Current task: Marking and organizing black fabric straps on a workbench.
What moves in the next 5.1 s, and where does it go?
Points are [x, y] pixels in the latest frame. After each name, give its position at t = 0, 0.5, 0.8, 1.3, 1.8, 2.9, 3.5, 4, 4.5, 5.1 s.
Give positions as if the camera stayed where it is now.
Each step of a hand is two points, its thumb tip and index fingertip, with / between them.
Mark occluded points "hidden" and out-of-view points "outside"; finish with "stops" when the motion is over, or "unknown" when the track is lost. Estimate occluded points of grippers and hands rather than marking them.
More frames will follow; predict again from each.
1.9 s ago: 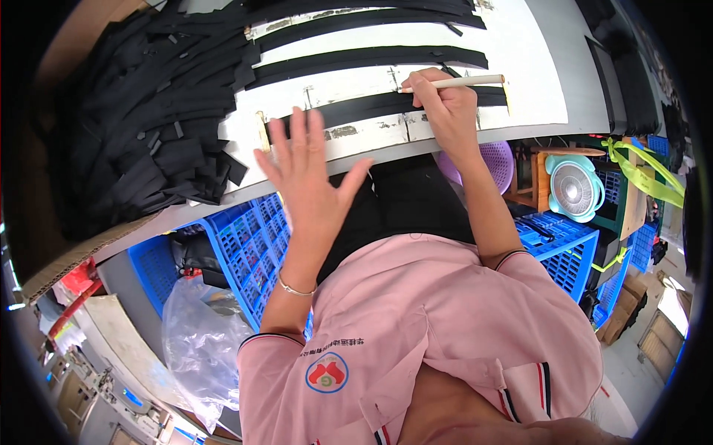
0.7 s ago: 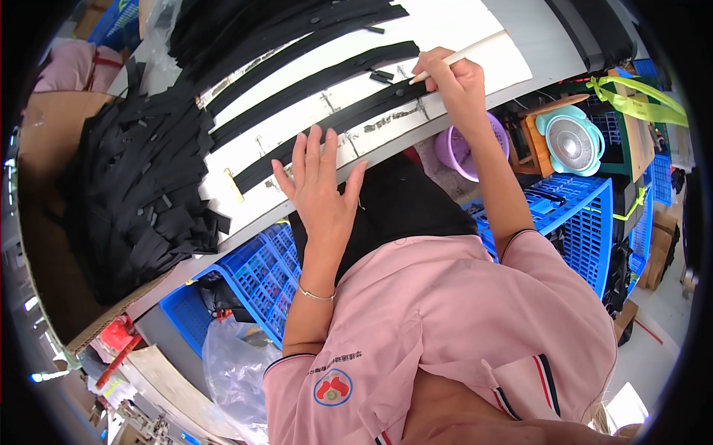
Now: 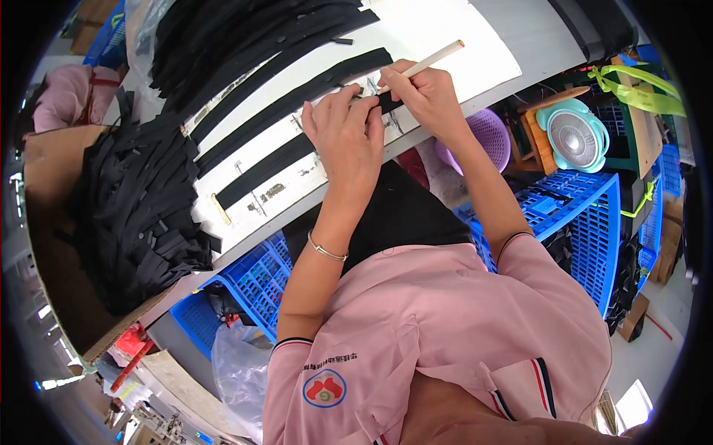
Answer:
white marking pencil: [421, 66] [421, 68] [430, 67] [446, 70] [438, 69] [384, 143] [446, 114] [344, 127] [283, 146] [282, 149]
black zipper strap: [303, 146] [302, 146] [304, 143] [278, 85] stops
black zipper strap: hidden hidden hidden hidden hidden [258, 166] [315, 129] [295, 149] stops
left hand: [377, 112]/[375, 105] [378, 112]/[373, 105] [374, 119]/[372, 99] [304, 81]/[308, 52] [167, 217]/[159, 199] [332, 141]/[313, 121] unknown
right hand: [385, 74]/[382, 84] [388, 85]/[389, 96] [400, 84]/[397, 96] [413, 72]/[404, 83] [401, 74]/[396, 87] [362, 137]/[352, 113] [424, 97]/[411, 78] [306, 133]/[296, 127] [257, 164]/[256, 166] [259, 172]/[264, 177]

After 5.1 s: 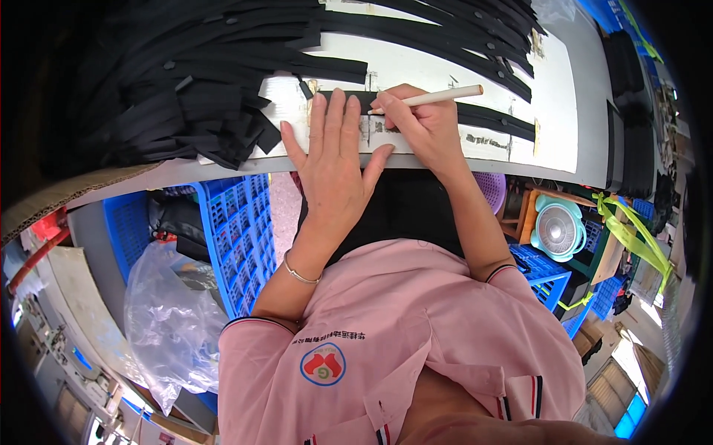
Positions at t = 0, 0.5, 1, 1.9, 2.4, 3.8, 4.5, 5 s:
white marking pencil: [427, 99] [486, 109] [497, 106] [486, 104] [552, 130] [540, 130] [514, 112] [529, 118]
black zipper strap: [432, 110] [424, 109] [428, 108] [429, 109] [432, 107] [427, 105] [424, 60] [431, 53]
black zipper strap: hidden hidden hidden hidden hidden hidden [262, 57] [334, 82]
left hand: [386, 149]/[353, 104] [382, 149]/[348, 103] [390, 150]/[355, 98] [436, 151]/[433, 115] [437, 150]/[432, 114] [496, 128]/[497, 116] [302, 73]/[307, 60] [391, 103]/[395, 90]
right hand: [385, 98]/[376, 106] [447, 95]/[432, 98] [467, 93]/[452, 98] [459, 103]/[449, 108] [530, 117]/[519, 119] [520, 122]/[508, 128] [493, 90]/[514, 82] [519, 87]/[524, 79]

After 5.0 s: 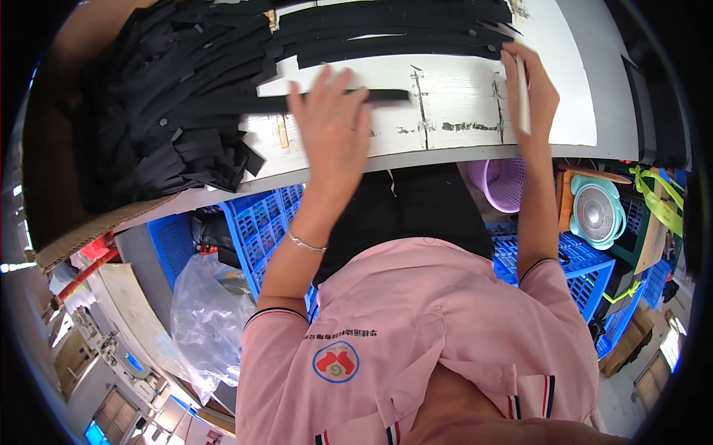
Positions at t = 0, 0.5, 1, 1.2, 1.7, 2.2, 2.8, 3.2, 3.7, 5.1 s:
white marking pencil: [522, 91] [525, 154] [538, 150] [530, 152] [398, 91] [395, 91] [437, 93] [480, 88] [478, 91] [536, 101]
black zipper strap: [401, 46] [420, 50] stops
black zipper strap: [303, 101] [397, 102] [414, 103] [412, 105] [410, 105] [409, 104] [403, 106] [407, 105] [411, 104] [412, 109]
left hand: [364, 108]/[363, 94] [408, 144]/[387, 97] [352, 149]/[320, 113] [353, 149]/[321, 113] [359, 148]/[327, 113] unknown
right hand: [502, 57]/[507, 48] [505, 130]/[515, 104] [523, 126]/[529, 101] [516, 115]/[516, 89] [349, 98]/[348, 96] [350, 100]/[346, 103] [390, 99]/[378, 106] [440, 82]/[429, 88] [434, 86]/[428, 93] [507, 89]/[496, 96]

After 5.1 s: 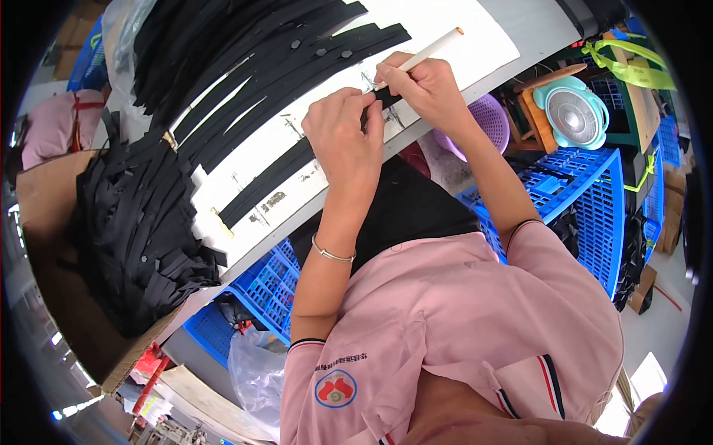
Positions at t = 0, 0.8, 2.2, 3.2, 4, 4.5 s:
white marking pencil: [419, 58] [413, 63] [441, 54] [426, 111] [423, 120] [285, 153]
black zipper strap: [306, 150] [306, 151] [264, 80] stops
black zipper strap: hidden hidden hidden [299, 135] [302, 152] [302, 153]
left hand: [378, 105]/[372, 101] [375, 108]/[370, 104] [175, 201]/[160, 190] [325, 172]/[280, 152] [299, 209]/[252, 199] [303, 208]/[255, 197]
right hand: [381, 69]/[380, 82] [382, 84]/[382, 90] [405, 57]/[396, 68] [404, 103]/[393, 68] [388, 101]/[373, 77] [257, 176]/[260, 176]

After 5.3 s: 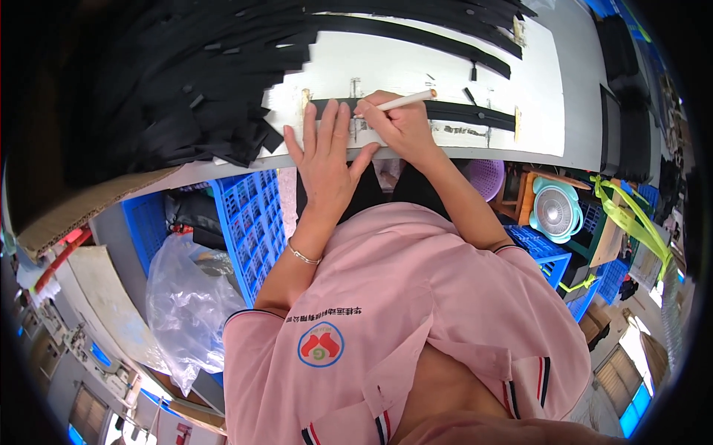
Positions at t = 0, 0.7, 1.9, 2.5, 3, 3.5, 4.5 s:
white marking pencil: [396, 103] [471, 106] [521, 117] [516, 120] [521, 124] [530, 130] [466, 152]
black zipper strap: [417, 110] [415, 109] [422, 109] [414, 109] [411, 107] [416, 50] [422, 50]
left hand: [372, 146]/[344, 110] [422, 159]/[403, 107] [426, 144]/[416, 111] [471, 124]/[474, 116] [467, 132]/[474, 110] [458, 73]/[461, 53] [456, 137]/[457, 103]
right hand: [365, 106]/[361, 111] [440, 94]/[432, 96] [501, 104]/[489, 106] [494, 106]/[485, 110] [498, 115]/[489, 121] [510, 113]/[497, 117] [456, 132]/[471, 108]

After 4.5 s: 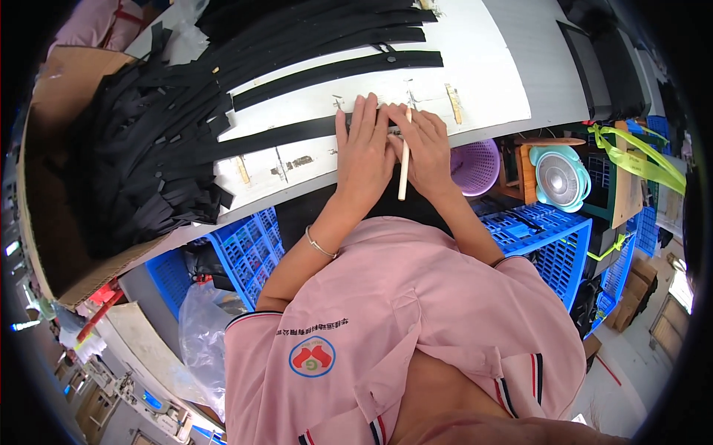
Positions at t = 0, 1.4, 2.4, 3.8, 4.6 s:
white marking pencil: [405, 155] [352, 128] [325, 133] [389, 109] [457, 152]
black zipper strap: [295, 132] [339, 130] [336, 132] [343, 129] [351, 126]
left hand: [395, 142]/[382, 108] [316, 175]/[277, 150] [317, 175]/[277, 149] [361, 169]/[340, 136] [357, 162]/[341, 133]
right hand: [392, 137]/[392, 109] [315, 127]/[308, 123] [295, 146]/[294, 151] [360, 117]/[357, 126] [437, 120]/[440, 106]

